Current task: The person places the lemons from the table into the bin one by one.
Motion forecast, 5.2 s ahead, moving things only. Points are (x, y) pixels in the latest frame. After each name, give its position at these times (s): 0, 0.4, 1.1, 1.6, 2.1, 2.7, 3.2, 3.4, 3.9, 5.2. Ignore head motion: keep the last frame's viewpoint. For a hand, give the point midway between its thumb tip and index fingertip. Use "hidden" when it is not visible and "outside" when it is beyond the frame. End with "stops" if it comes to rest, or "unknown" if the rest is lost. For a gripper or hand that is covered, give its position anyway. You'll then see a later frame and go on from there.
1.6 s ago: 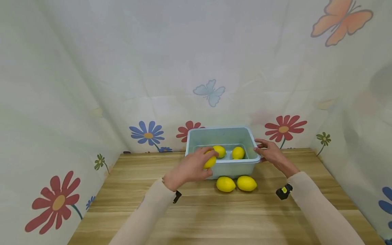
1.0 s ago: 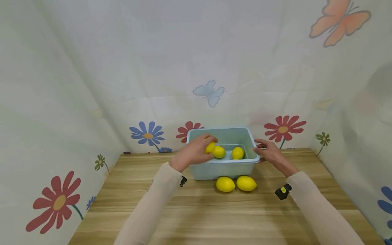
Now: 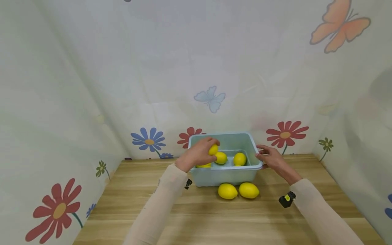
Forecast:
yellow lemon: (213, 150) (216, 150) (218, 147) (214, 146) (214, 147) (227, 166) stops
left hand: (214, 151) (216, 151) (219, 148) (214, 148) (215, 148) (217, 145) (218, 145) (219, 147) (222, 151) (233, 188)

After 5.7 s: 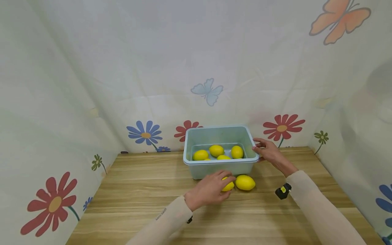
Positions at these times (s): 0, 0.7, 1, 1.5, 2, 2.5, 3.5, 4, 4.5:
yellow lemon: (226, 184) (226, 185) (226, 185) (226, 189) (227, 197) (229, 196) (226, 181) (223, 166) (219, 152)
left hand: (229, 183) (227, 184) (226, 185) (226, 189) (226, 196) (229, 196) (226, 182) (224, 167) (219, 154)

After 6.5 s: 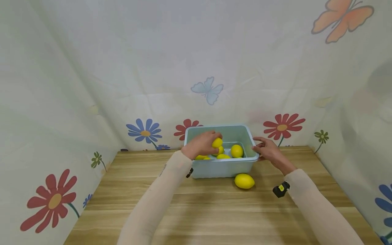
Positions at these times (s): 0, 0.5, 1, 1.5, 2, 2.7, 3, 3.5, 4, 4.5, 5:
yellow lemon: (217, 142) (216, 137) (216, 136) (212, 159) stops
yellow lemon: (244, 181) (244, 181) (244, 181) (244, 181) (244, 181) (244, 181) (244, 181) (247, 182) (247, 182) (246, 184) (243, 192)
left hand: (216, 144) (215, 140) (215, 139) (215, 138) (220, 144) (238, 171) (243, 185) (248, 187) (247, 187) (245, 188) (242, 192)

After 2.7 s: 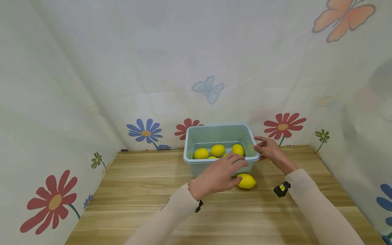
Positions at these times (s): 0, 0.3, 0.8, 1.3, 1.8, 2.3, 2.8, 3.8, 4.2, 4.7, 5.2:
yellow lemon: (246, 181) (246, 181) (248, 182) (248, 182) (247, 184) (244, 192) (244, 189) (233, 158) (230, 146) (222, 134) (210, 127)
left hand: (240, 171) (245, 185) (249, 187) (248, 187) (247, 188) (244, 192) (244, 191) (234, 161) (231, 149) (222, 135) (211, 129)

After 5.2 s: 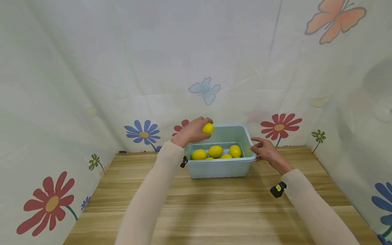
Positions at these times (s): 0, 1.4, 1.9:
yellow lemon: (207, 128) (214, 153) (214, 153)

